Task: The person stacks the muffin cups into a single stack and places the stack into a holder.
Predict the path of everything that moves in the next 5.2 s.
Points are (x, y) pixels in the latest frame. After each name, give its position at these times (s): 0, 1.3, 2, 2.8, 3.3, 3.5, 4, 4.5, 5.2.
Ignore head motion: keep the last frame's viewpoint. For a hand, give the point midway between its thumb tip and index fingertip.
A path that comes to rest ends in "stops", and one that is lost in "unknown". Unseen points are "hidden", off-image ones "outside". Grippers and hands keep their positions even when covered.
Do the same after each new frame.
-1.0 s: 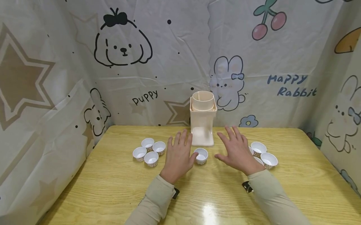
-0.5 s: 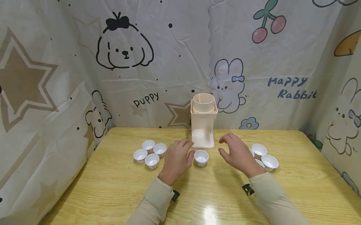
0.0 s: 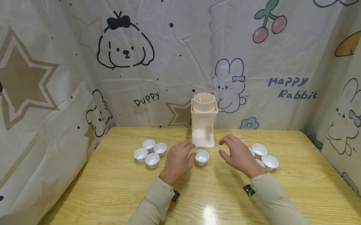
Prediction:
left hand: (194, 149) (204, 158) (204, 154) (204, 153) (205, 153) stops
right hand: (218, 147) (221, 149) (222, 150) (240, 151) (265, 153) (271, 156) (268, 160) stops

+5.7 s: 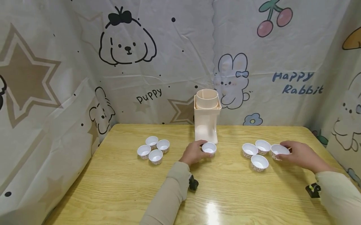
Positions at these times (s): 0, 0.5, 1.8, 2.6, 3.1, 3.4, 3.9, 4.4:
white muffin cup: (280, 151) (278, 145) (237, 135) (216, 140) (210, 142) (210, 143) (210, 145) (209, 146)
right hand: (275, 151) (273, 144) (232, 135) (214, 139) (209, 140) (208, 142) (208, 144) (208, 145)

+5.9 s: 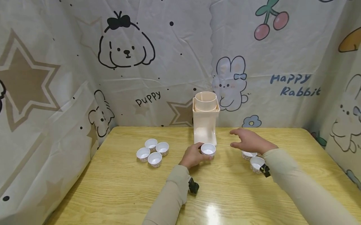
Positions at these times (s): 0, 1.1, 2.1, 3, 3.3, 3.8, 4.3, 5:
white muffin cup: hidden (260, 147) (260, 148) (254, 135) (244, 132) (224, 135) (211, 139) (207, 142)
right hand: (228, 138) (255, 146) (254, 148) (249, 134) (239, 131) (220, 134) (208, 138) (204, 141)

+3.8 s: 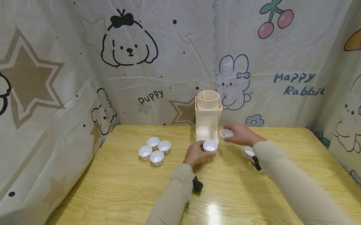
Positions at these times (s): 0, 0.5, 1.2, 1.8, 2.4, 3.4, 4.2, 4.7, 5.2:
white muffin cup: (227, 134) (213, 138) (210, 141) (210, 144) stops
right hand: (222, 133) (210, 137) (207, 140) (207, 140) (213, 136) (236, 141) (244, 150) (243, 150) (241, 147)

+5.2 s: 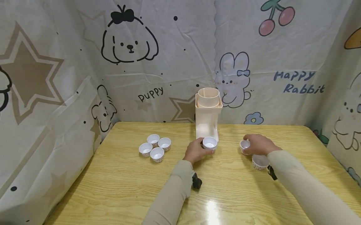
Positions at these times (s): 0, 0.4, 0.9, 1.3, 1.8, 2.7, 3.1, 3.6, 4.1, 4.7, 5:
white muffin cup: (245, 146) (241, 140) (228, 136) (223, 134) (214, 134) (209, 139) (208, 140) stops
right hand: (241, 145) (236, 139) (224, 135) (219, 134) (211, 134) (206, 138) (206, 138) (209, 135) (223, 131) (239, 138) (246, 143)

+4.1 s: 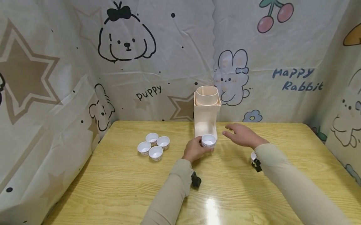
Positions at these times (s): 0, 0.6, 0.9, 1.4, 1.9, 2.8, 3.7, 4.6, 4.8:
white muffin cup: (254, 158) (254, 158) (254, 158) (260, 158) (259, 157) (251, 155) (240, 148) (220, 131) (215, 131)
right hand: (222, 130) (238, 136) (244, 141) (253, 155) (252, 157) (245, 154) (234, 145) (215, 131) (210, 132)

